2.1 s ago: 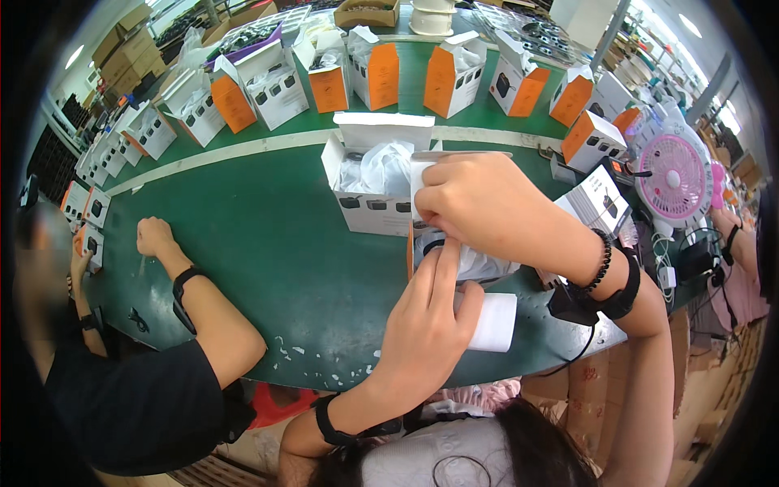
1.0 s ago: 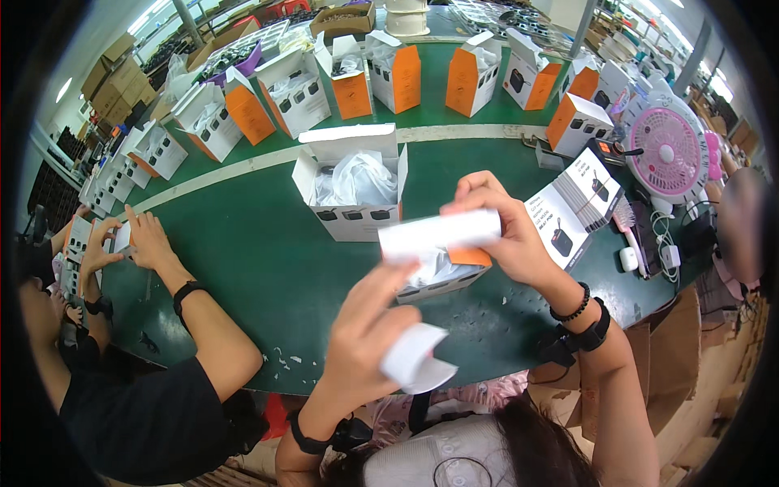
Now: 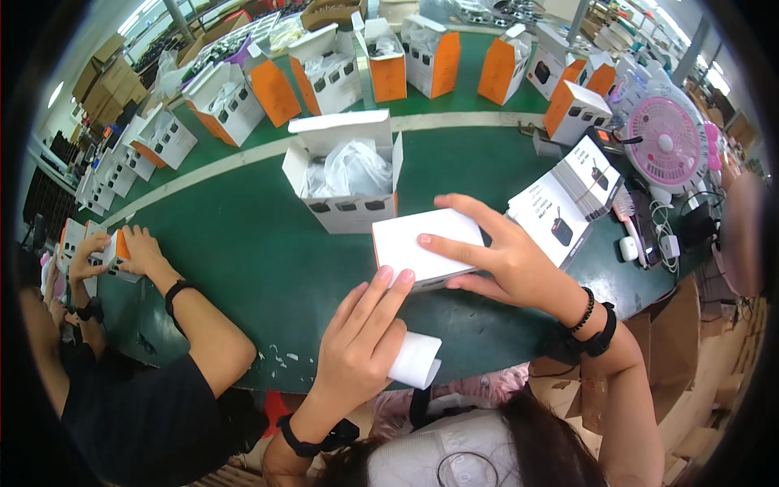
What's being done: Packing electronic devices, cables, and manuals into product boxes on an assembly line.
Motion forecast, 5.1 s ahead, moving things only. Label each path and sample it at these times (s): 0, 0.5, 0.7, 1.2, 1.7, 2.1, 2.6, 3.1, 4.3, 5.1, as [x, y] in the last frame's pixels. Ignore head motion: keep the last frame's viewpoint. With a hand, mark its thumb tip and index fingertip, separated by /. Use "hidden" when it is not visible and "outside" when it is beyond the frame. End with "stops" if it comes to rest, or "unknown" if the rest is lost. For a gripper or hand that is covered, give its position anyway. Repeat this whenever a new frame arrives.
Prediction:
white and orange product box: [428, 247] [434, 81] [429, 84] [497, 81] stops
white and orange product box: [326, 73] [326, 73] [326, 73] [326, 73] [326, 73] [382, 55] [430, 305] [335, 263] [342, 250] [318, 245]
open product box with bagged device: [346, 174] [346, 174] [346, 174] [363, 191] [367, 198] [355, 188] [281, 175] stops
curled bundle of white manuals: [414, 359] [353, 314] [314, 286] [324, 240] [324, 248] [313, 245] [285, 349] [375, 390] [392, 329] [368, 321]
white folded manual: hidden hidden hidden hidden hidden hidden hidden hidden [341, 190] [287, 215]
left hand: [398, 330]/[390, 332] [374, 297]/[348, 284] [354, 277]/[323, 261] [354, 235]/[321, 202] [357, 245]/[327, 215] [342, 252]/[321, 237] [313, 416]/[347, 355] [397, 449]/[420, 389] [349, 313]/[341, 297] [338, 316]/[327, 291]
right hand: [454, 284]/[427, 240] [497, 98]/[473, 73] [481, 99]/[470, 76] [486, 105]/[469, 69] [438, 55]/[432, 32] [434, 28]/[422, 24] [471, 215]/[447, 204] [379, 349]/[338, 339] [367, 197]/[339, 169] [310, 219]/[288, 198]

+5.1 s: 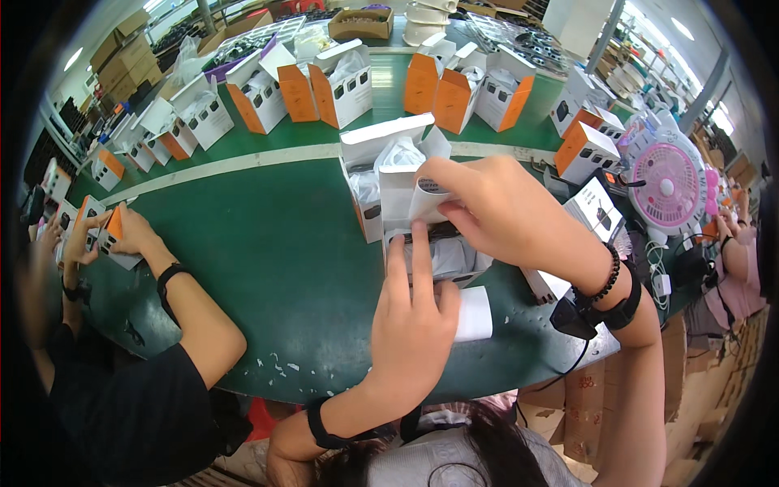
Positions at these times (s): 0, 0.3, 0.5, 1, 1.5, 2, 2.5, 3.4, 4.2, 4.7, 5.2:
white and orange product box: [433, 237] [466, 231] [454, 230] [435, 236] [423, 228] [441, 241] [451, 255] [498, 207] [419, 53] stops
white and orange product box: [425, 78] [425, 78] [425, 78] [425, 78] [425, 78] [425, 78] [425, 78] [425, 78] [425, 78] [371, 14] [406, 286]
curled bundle of white manuals: [471, 314] [503, 303] [497, 309] [483, 313] [467, 311] [404, 358] [377, 344] [359, 343] [386, 326] [380, 319] [358, 433]
white folded manual: [428, 201] [444, 210] [428, 208] [407, 207] [402, 221] hidden hidden hidden hidden hidden hidden
left hand: [433, 311]/[434, 285] [465, 298]/[463, 283] [458, 302]/[456, 288] [438, 312]/[442, 289] [428, 302]/[426, 288] [416, 326]/[385, 317] [412, 310]/[387, 300] [395, 290]/[361, 284] [406, 361]/[403, 339] [398, 356]/[393, 333] [394, 460]/[408, 428]
right hand: [451, 209]/[437, 184] [467, 227]/[464, 207] [451, 222]/[457, 208] [433, 220]/[437, 207] [432, 221]/[437, 217] [515, 229]/[521, 212] [488, 256]/[469, 238] [519, 236]/[510, 209] [446, 50]/[436, 44] outside [423, 193]/[399, 171]

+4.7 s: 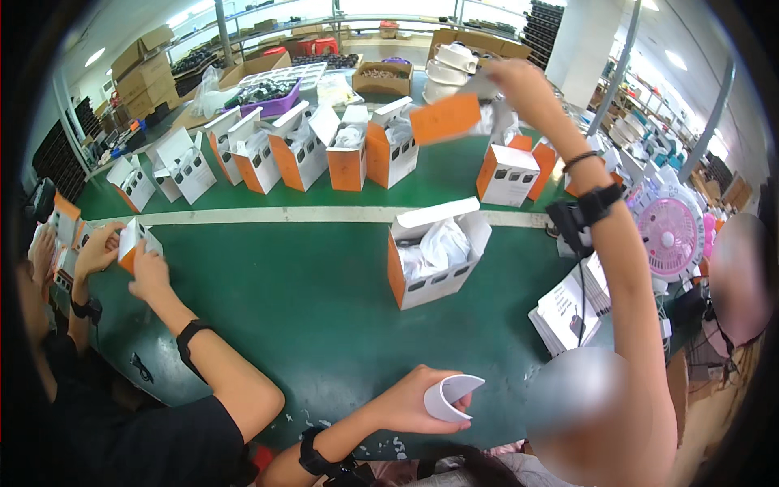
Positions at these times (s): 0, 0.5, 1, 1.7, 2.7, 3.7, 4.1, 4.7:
white and orange product box: [456, 114] [515, 381] [510, 348] [510, 348] [500, 335] [485, 335] [504, 331] [517, 339]
curled bundle of white manuals: [450, 397] outside [503, 435] [465, 422] [514, 389] [503, 398] [395, 348] [425, 344]
white folded manual: hidden hidden [530, 419] [545, 407] [493, 320] [456, 322] hidden hidden
left hand: [467, 425]/[462, 408] outside/[494, 477] [521, 467]/[528, 435] [509, 429]/[490, 423] [481, 389]/[491, 368] [472, 390]/[477, 385] [440, 349]/[421, 338] [463, 346]/[449, 326]
right hand: [500, 81]/[492, 72] [520, 315]/[506, 300] [528, 417]/[522, 401] [553, 387]/[541, 381] [505, 319]/[499, 308] [476, 321]/[477, 312] [530, 316]/[534, 283] [532, 354]/[528, 335]

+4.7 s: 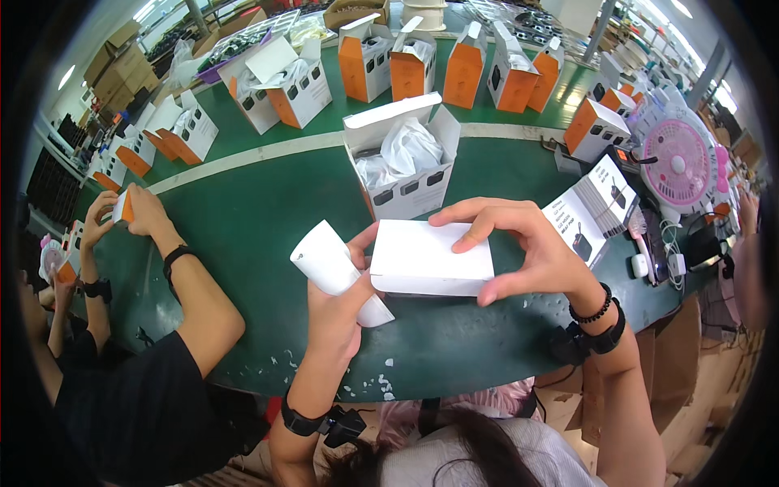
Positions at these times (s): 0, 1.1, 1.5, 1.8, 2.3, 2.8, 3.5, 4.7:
white and orange product box: [431, 257] [428, 260] [502, 204] [448, 33] [418, 30] stops
white and orange product box: [298, 88] [298, 88] [298, 88] [298, 88] [298, 88] [388, 34] [410, 292] [329, 243]
curled bundle of white manuals: [335, 268] [346, 271] [307, 258] [314, 260] [319, 258] [320, 269] [327, 402] [264, 336]
left hand: [383, 269]/[369, 245] [397, 286]/[378, 271] [362, 263]/[335, 239] [359, 257]/[336, 247] [353, 251]/[331, 242] [341, 253]/[323, 252] [308, 472]/[379, 360] [298, 381]/[303, 337]
right hand: [476, 283]/[467, 255] [455, 295]/[431, 265] [519, 241]/[480, 206] [469, 49]/[452, 29] [412, 29]/[391, 9] [413, 5]/outside [457, 205]/[441, 187] [404, 333]/[375, 329]

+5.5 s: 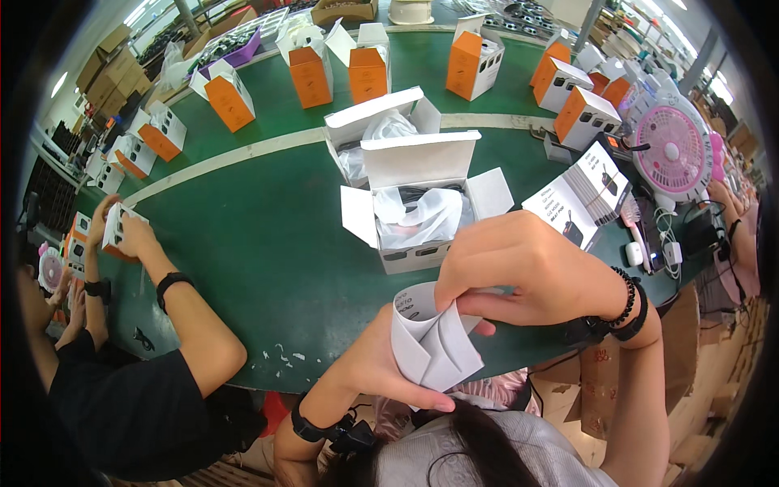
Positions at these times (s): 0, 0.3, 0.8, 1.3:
curled bundle of white manuals: [428, 341] [410, 328] [376, 309] [414, 285]
white folded manual: [453, 335] [487, 300] [456, 299] [476, 155]
left hand: [456, 410]/[479, 304] [445, 382]/[440, 296] [438, 331]/[410, 273] [402, 289]/[390, 230]
right hand: [459, 308]/[453, 293] [499, 245]/[497, 239] [470, 270]/[456, 270] [498, 173]/[488, 142]

